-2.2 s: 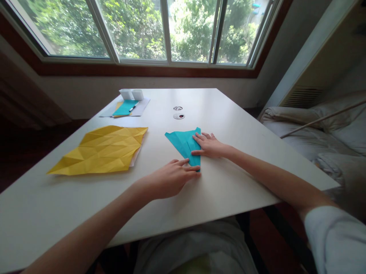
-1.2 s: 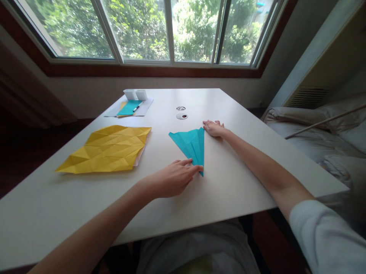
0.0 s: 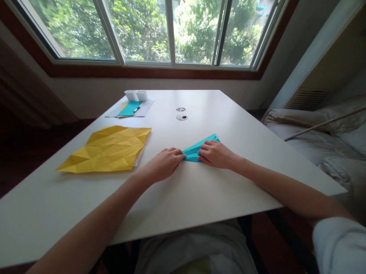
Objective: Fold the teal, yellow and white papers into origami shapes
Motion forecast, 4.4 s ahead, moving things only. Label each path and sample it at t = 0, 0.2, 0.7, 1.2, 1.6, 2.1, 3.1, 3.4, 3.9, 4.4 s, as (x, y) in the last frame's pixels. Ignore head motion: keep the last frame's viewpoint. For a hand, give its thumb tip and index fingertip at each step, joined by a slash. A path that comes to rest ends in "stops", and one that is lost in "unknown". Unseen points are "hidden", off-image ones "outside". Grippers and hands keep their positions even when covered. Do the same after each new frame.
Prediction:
teal folded paper airplane: (202, 150) (203, 147) (202, 148) (202, 149) (202, 149) (210, 155) (212, 161) (209, 156) (209, 157) (207, 161)
left hand: (181, 161)/(187, 159) (188, 167)/(192, 158) (182, 171)/(175, 160) (177, 154)/(177, 156) (177, 155)/(175, 156) (184, 163)/(190, 163) (195, 176)/(200, 166) (196, 172)/(199, 160) (189, 162)/(191, 159) (176, 155)/(180, 157)
right hand: (199, 158)/(202, 157) (198, 158)/(195, 156) (199, 157)/(194, 155) (197, 159)/(194, 156) (197, 161)/(192, 156) (214, 139)/(214, 140) (209, 155)/(211, 146) (207, 144)/(212, 140) (203, 150)/(204, 148) (201, 161)/(201, 155)

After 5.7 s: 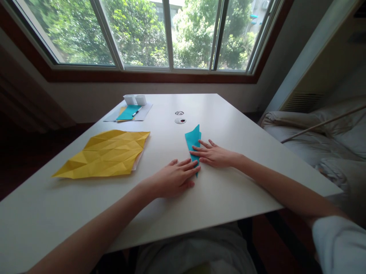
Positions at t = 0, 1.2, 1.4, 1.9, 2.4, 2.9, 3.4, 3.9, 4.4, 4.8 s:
teal folded paper airplane: (194, 145) (201, 145) (201, 143) (200, 146) (203, 148) (196, 158) (193, 159) (193, 159) (195, 159) (202, 159)
left hand: (193, 184)/(203, 170) (182, 168)/(188, 169) (180, 169)/(189, 167) (174, 170)/(179, 170) (176, 159)/(179, 159) (181, 162)/(183, 165) (185, 161)/(186, 165) (171, 161)/(172, 165) (161, 159)/(162, 163) (173, 160)/(174, 164)
right hand: (199, 161)/(190, 153) (209, 150)/(210, 146) (199, 161)/(191, 159) (199, 160)/(191, 157) (199, 161)/(191, 156) (203, 163)/(199, 161) (197, 161)/(194, 161) (199, 160)/(196, 162) (204, 160)/(197, 160) (207, 159)/(203, 159)

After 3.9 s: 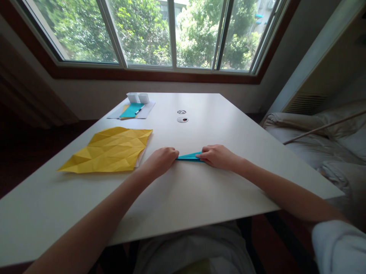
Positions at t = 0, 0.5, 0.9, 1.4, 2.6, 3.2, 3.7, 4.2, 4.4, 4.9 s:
teal folded paper airplane: (195, 157) (197, 157) (204, 157) (208, 156) (208, 157) (207, 155) (207, 156) (200, 156) (199, 156) (197, 156)
left hand: (174, 158)/(174, 162) (164, 156)/(165, 160) (176, 157)/(177, 161) (176, 156)/(174, 158) (175, 158)/(172, 161) (178, 150)/(181, 149) (198, 168)/(199, 156) (197, 168)/(198, 156) (197, 168)/(197, 156) (193, 170)/(188, 156)
right hand: (201, 158)/(198, 160) (206, 158)/(200, 158) (210, 157)/(205, 157) (214, 149)/(214, 149) (214, 150)/(212, 149) (214, 150)/(212, 149) (213, 149)/(211, 148) (204, 158)/(202, 159) stops

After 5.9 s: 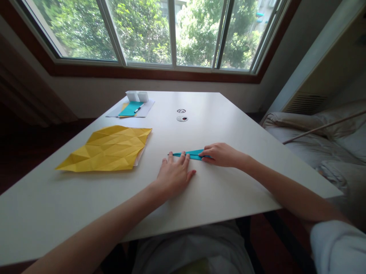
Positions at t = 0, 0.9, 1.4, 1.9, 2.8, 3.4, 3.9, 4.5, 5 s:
teal folded paper airplane: (197, 155) (197, 155) (203, 151) (199, 153) (202, 150) (203, 140) (200, 156) (192, 155) (193, 155)
left hand: (194, 170)/(189, 155) (193, 172)/(188, 154) (194, 170)/(187, 155) (188, 171)/(176, 155) (179, 150)/(178, 150) (179, 154)/(174, 160) (192, 162)/(186, 167) stops
right hand: (204, 159)/(201, 158) (205, 158)/(201, 158) (194, 170)/(189, 152) (203, 166)/(199, 148) (207, 165)/(202, 144) (217, 139)/(216, 138) (211, 143)/(208, 143) (202, 157)/(195, 149) (205, 150)/(199, 145)

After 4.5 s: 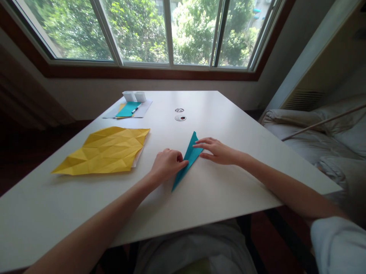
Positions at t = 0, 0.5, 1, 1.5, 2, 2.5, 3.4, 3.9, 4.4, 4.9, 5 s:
teal folded paper airplane: (190, 155) (192, 155) (192, 154) (188, 155) (190, 154) (190, 155) (189, 157) (190, 156) (198, 150) (199, 147) (200, 147)
left hand: (188, 161)/(182, 165) (188, 162)/(182, 166) (186, 161)/(181, 165) (185, 155)/(183, 158) (185, 160)/(190, 160) (187, 162)/(189, 160) (180, 182)/(189, 160) (178, 188)/(187, 159) (195, 182)/(195, 162) (193, 193)/(193, 166) (194, 201)/(193, 169)
right hand: (200, 156)/(193, 148) (204, 149)/(198, 144) (205, 150)/(201, 139) (198, 165)/(189, 157) (199, 165)/(190, 160) (199, 163)/(190, 157) (199, 163)/(189, 156) (200, 163)/(189, 156) (202, 158)/(194, 147) (205, 147)/(201, 137) unknown

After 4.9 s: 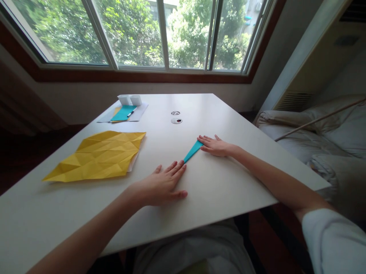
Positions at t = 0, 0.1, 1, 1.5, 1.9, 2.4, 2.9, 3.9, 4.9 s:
teal folded paper airplane: (194, 149) (194, 149) (196, 148) (197, 148) (196, 148) (195, 149) (197, 151) (189, 160) (198, 159)
left hand: (188, 195)/(188, 168) (189, 203)/(188, 171) (181, 177)/(185, 162) (181, 179)/(185, 166) (177, 183)/(181, 174) (183, 168)/(183, 163) (173, 159)/(174, 161) (181, 160)/(183, 162) (167, 165)/(170, 168)

